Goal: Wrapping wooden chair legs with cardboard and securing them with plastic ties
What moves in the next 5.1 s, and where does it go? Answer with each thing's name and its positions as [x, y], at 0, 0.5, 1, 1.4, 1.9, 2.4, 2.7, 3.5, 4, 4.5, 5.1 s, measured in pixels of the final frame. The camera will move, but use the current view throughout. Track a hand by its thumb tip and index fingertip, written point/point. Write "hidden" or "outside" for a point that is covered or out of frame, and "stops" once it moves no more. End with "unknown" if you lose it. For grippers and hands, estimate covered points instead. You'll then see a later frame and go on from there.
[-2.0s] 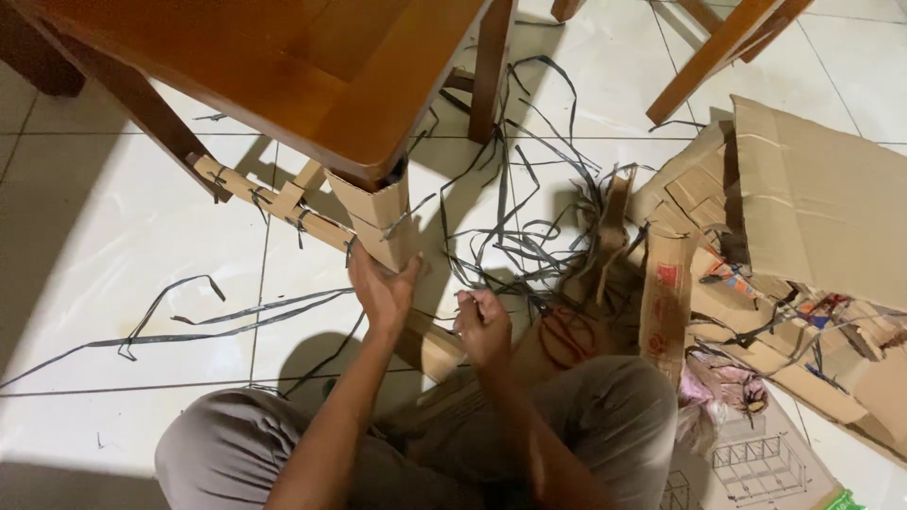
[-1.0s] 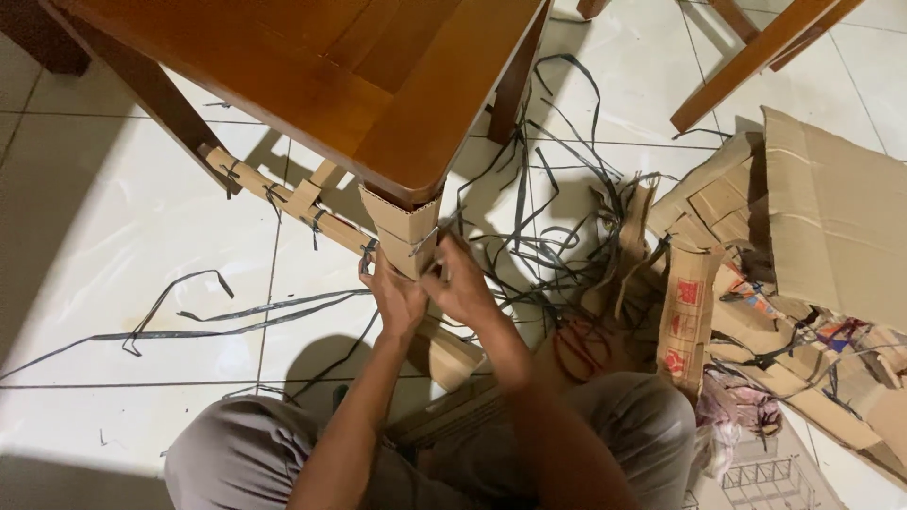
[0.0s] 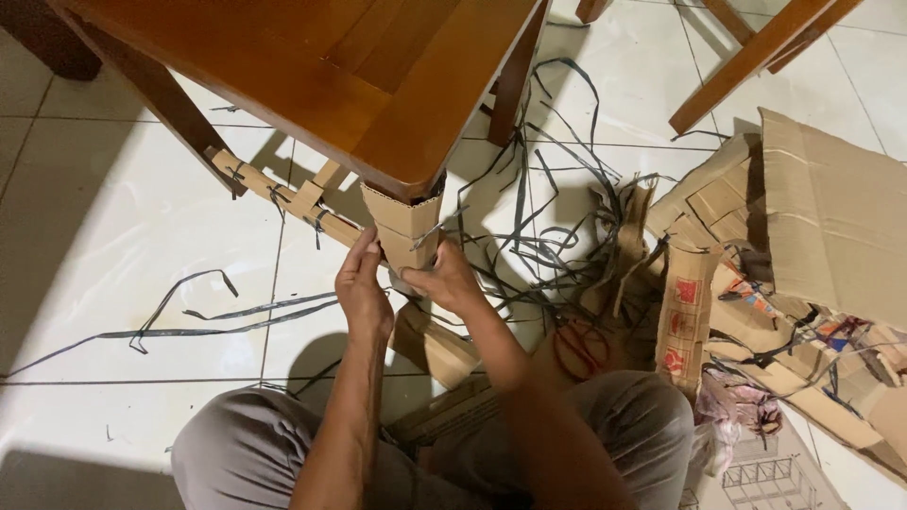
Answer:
short black plastic tie: [397, 290] [373, 258] [395, 289] [417, 277] [421, 278] [416, 279] stops
left hand: [376, 249]/[368, 229] [350, 258]/[341, 257] [412, 291]/[414, 290] [425, 287]/[426, 283] [429, 285]/[428, 282] [425, 285]/[428, 286] [427, 288]/[429, 292] [420, 300]/[420, 298] [420, 302]/[421, 301] [424, 298]/[421, 300] [416, 292]/[412, 293]
right hand: [402, 280]/[409, 256] [382, 262]/[421, 236] [387, 265]/[428, 244] [426, 284]/[431, 273] [441, 294]/[435, 285] [431, 302]/[427, 296] [432, 288]/[429, 283] [422, 288]/[426, 284] [430, 288]/[428, 285] stops

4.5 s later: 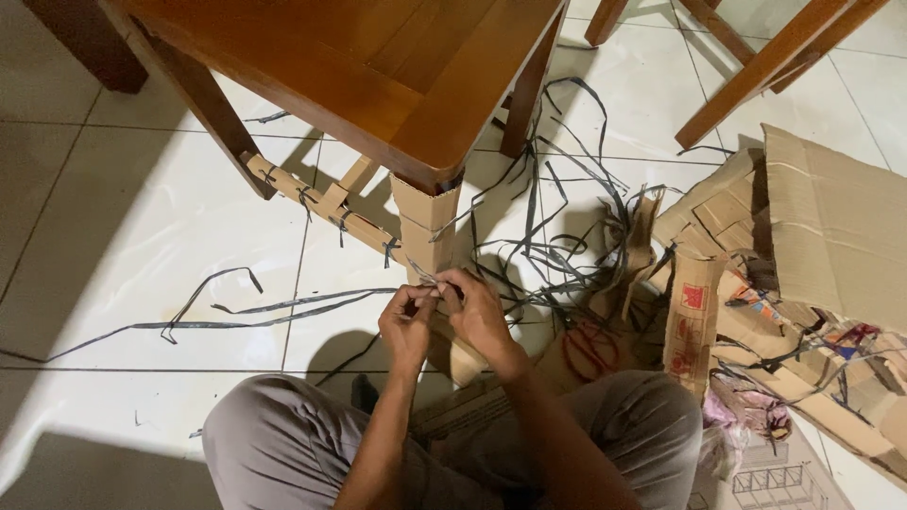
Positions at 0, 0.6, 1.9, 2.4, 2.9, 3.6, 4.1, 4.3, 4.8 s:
left hand: [436, 294]/[433, 297] [428, 290]/[424, 291] [416, 275]/[421, 276] [426, 285]/[424, 275] [426, 285]/[425, 290] [413, 273]/[413, 287] [414, 272]/[419, 284] [415, 278]/[420, 293] [403, 265]/[404, 275]

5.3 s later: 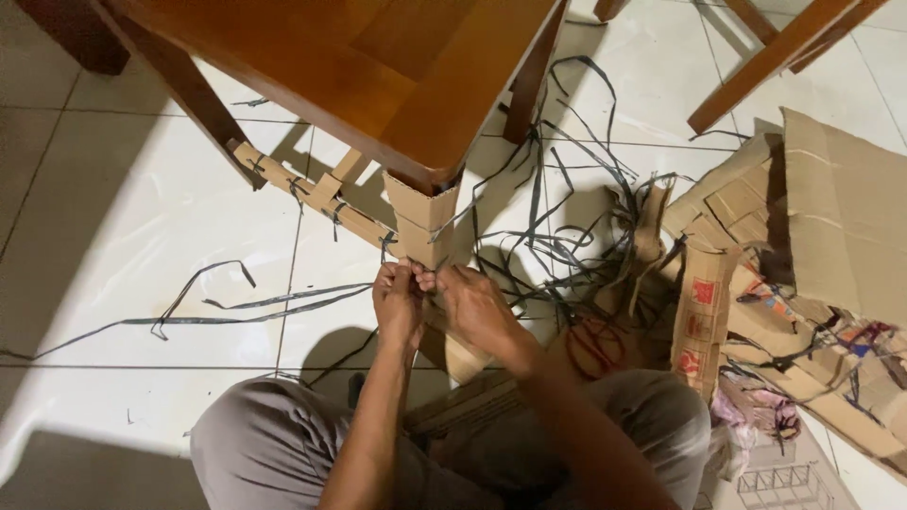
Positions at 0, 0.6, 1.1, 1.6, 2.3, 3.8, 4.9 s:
left hand: [404, 261]/[403, 268] [415, 277]/[418, 289] [430, 286]/[436, 294] [430, 286]/[434, 291] [428, 274]/[433, 281] [423, 284]/[433, 285] [421, 284]/[428, 275]
right hand: [448, 286]/[443, 287] [459, 285]/[449, 271] [448, 285]/[440, 271] [443, 284]/[429, 275] [445, 278]/[432, 272] stops

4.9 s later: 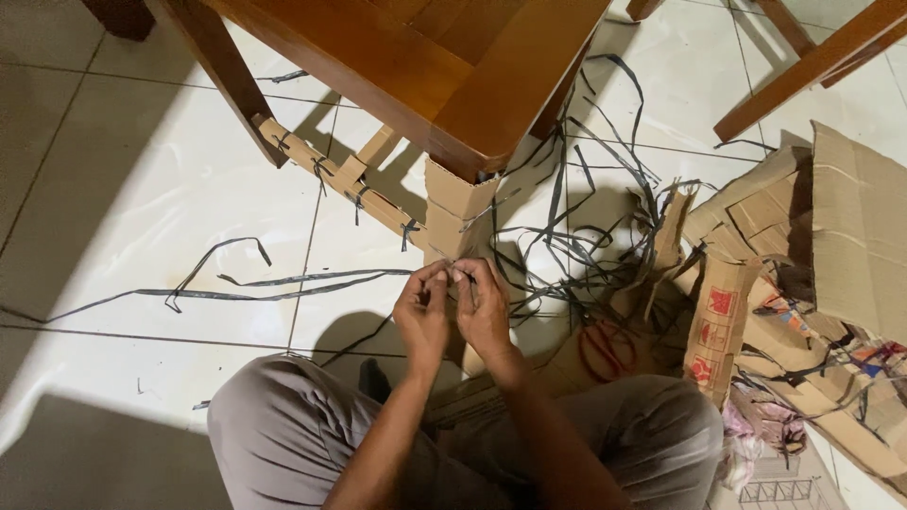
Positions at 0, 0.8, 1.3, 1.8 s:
right hand: [459, 272]/[454, 269] [459, 270]/[457, 266] [464, 278]/[465, 275] [466, 282]/[466, 283]

